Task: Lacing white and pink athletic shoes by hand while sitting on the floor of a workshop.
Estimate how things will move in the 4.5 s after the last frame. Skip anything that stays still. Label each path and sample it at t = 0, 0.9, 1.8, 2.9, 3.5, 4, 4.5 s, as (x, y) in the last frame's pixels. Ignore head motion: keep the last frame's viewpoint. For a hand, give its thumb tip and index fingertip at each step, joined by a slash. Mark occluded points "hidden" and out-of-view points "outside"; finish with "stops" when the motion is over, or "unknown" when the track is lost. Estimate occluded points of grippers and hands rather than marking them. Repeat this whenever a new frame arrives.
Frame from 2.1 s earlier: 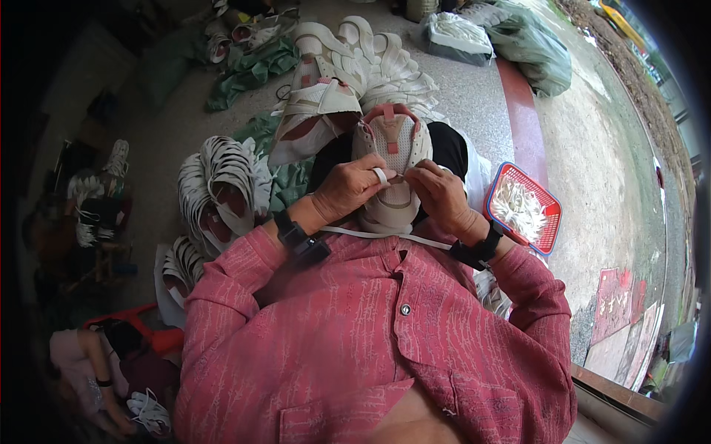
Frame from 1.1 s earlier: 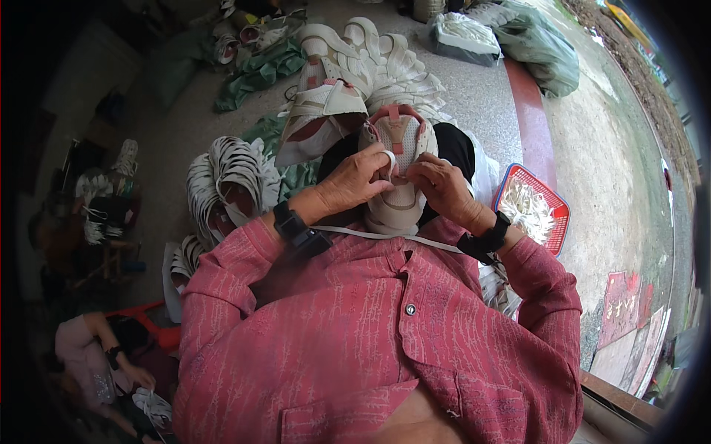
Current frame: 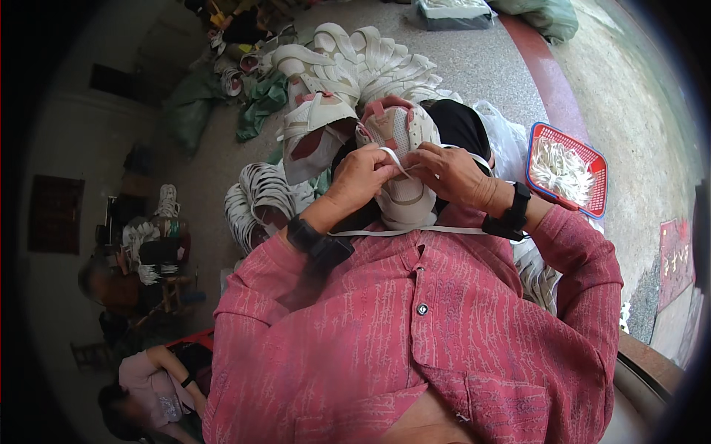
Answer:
white shoelace: (405, 231) (410, 229) (411, 229) (411, 227) (414, 229) (411, 223) (423, 222)
left hand: (395, 168)/(392, 165) (394, 165)/(398, 166) (394, 173)/(393, 164) (386, 165)/(390, 156) (387, 181)/(385, 153) (392, 176)/(392, 156) (403, 170)/(400, 166)
right hand: (420, 174)/(414, 166) (423, 172)/(412, 166) (423, 170)/(422, 165) (418, 177)/(406, 168) (408, 168)/(395, 163) (418, 163)/(406, 155) (423, 173)/(414, 163)

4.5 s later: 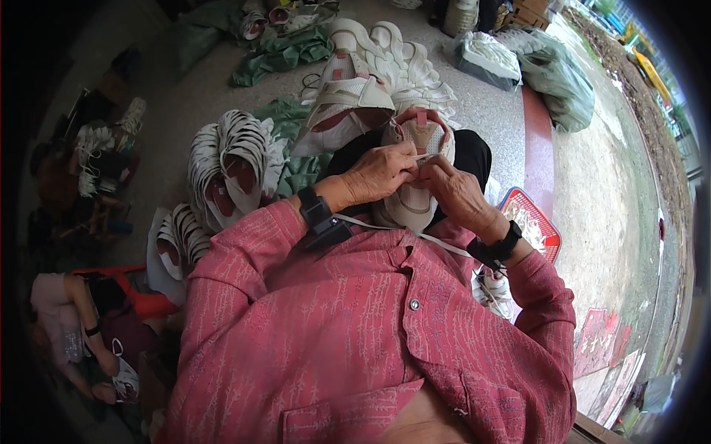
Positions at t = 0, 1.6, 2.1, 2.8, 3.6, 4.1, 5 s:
white and pink athletic shoe: (417, 168) (405, 171) (405, 177) (407, 167) (405, 169) (410, 165) (411, 166)
white shoelace: (410, 231) (429, 175) (386, 151) (372, 204) (381, 149) (288, 138) (414, 167)
left hand: (412, 177)/(411, 173) (408, 167)/(404, 161) (325, 93)/(325, 89) (326, 107)/(335, 110) (313, 103)/(325, 114) (70, 139)/(94, 120) (160, 187)/(173, 186)
right hand: (427, 188)/(424, 176) (427, 125)/(425, 124) (422, 125)/(417, 120) (408, 187)/(390, 164) (419, 185)/(427, 147) (433, 182)/(423, 156) (602, 255)/(597, 258)

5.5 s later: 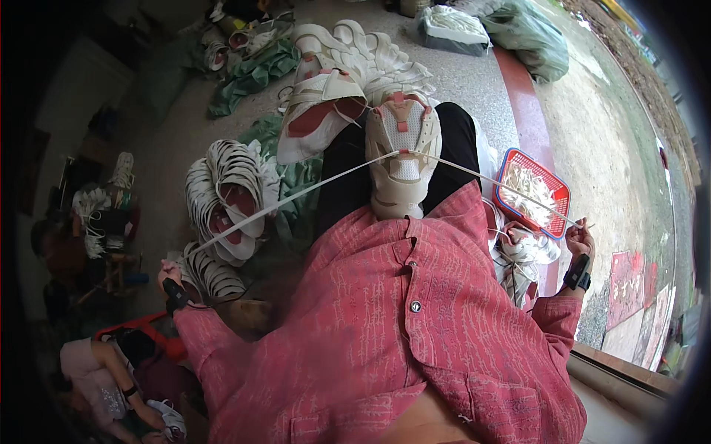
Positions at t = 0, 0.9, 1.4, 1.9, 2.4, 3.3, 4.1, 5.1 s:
white shoelace: (402, 152) (418, 158) (424, 163) (421, 157) (426, 165) (428, 172) (406, 157) (399, 154)
left hand: (162, 261)/(162, 256) (416, 143)/(414, 139) (417, 140)/(420, 148) (421, 146)/(423, 152) (417, 148)/(418, 143) (427, 152)/(425, 145) (387, 148)/(377, 149) (401, 146)/(388, 149)
right hand: (586, 220)/(584, 214) (428, 168)/(429, 170) (435, 180)/(426, 174) (424, 169)/(427, 168) (435, 170)/(436, 157) (439, 166)/(435, 151) (452, 150)/(431, 138) (414, 157)/(409, 145)

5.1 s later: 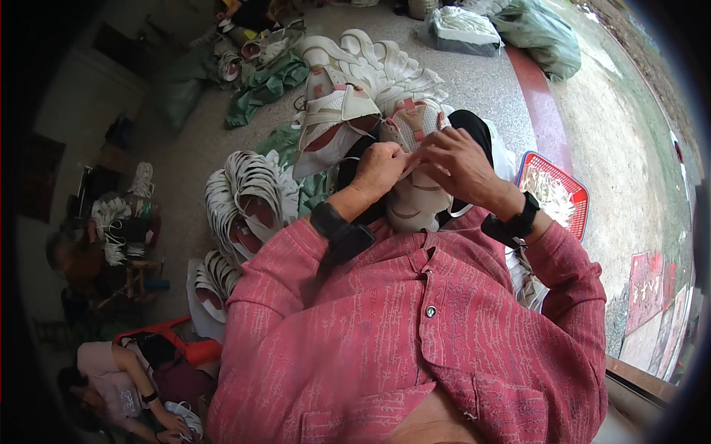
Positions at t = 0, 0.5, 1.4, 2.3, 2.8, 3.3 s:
white shoelace: (412, 166) (420, 176) (408, 181) (420, 169) (414, 174) (415, 168)
left hand: (413, 158)/(401, 161) (417, 173)/(403, 164) (399, 176)/(391, 167) (407, 145)/(413, 147) (387, 111)/(407, 126) (402, 122)/(413, 135)
right hand: (426, 170)/(421, 159) (431, 175)/(427, 168) (414, 170)/(411, 170) (456, 170)/(454, 162) (498, 106)/(478, 118) (435, 141)/(450, 144)

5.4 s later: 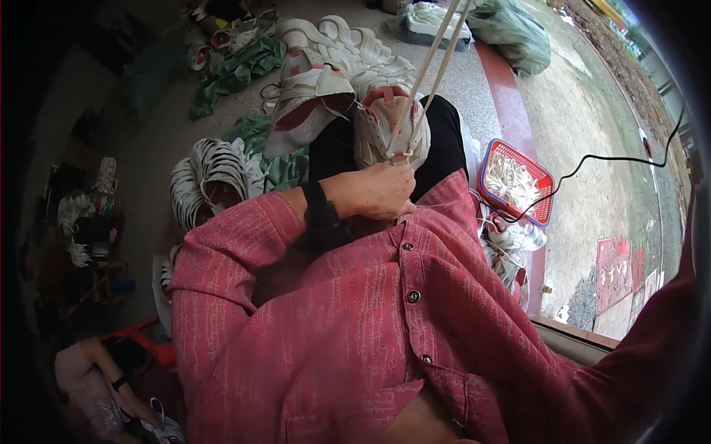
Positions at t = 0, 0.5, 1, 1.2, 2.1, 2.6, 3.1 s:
white shoelace: hidden hidden (456, 80) (417, 107) (400, 128) (408, 127) (406, 139)
left hand: (409, 209)/(404, 188) (409, 154)/(405, 146) (400, 153)/(394, 152) (396, 148)/(393, 141) (385, 143)/(379, 134) (389, 146)/(385, 138) (386, 156)/(386, 150)

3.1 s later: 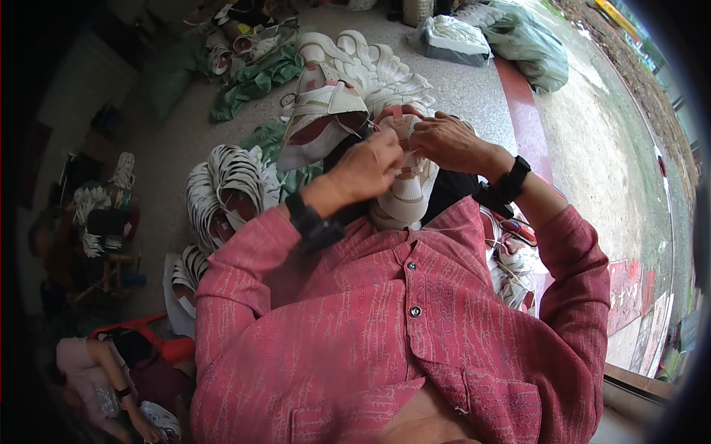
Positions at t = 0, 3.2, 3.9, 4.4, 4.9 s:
white and pink athletic shoe: (404, 165) (392, 176) (401, 163) stops
left hand: (396, 175)/(396, 169) (411, 141)/(418, 120) (212, 172)/(230, 169) (403, 139)/(404, 130) (418, 154)/(423, 149)

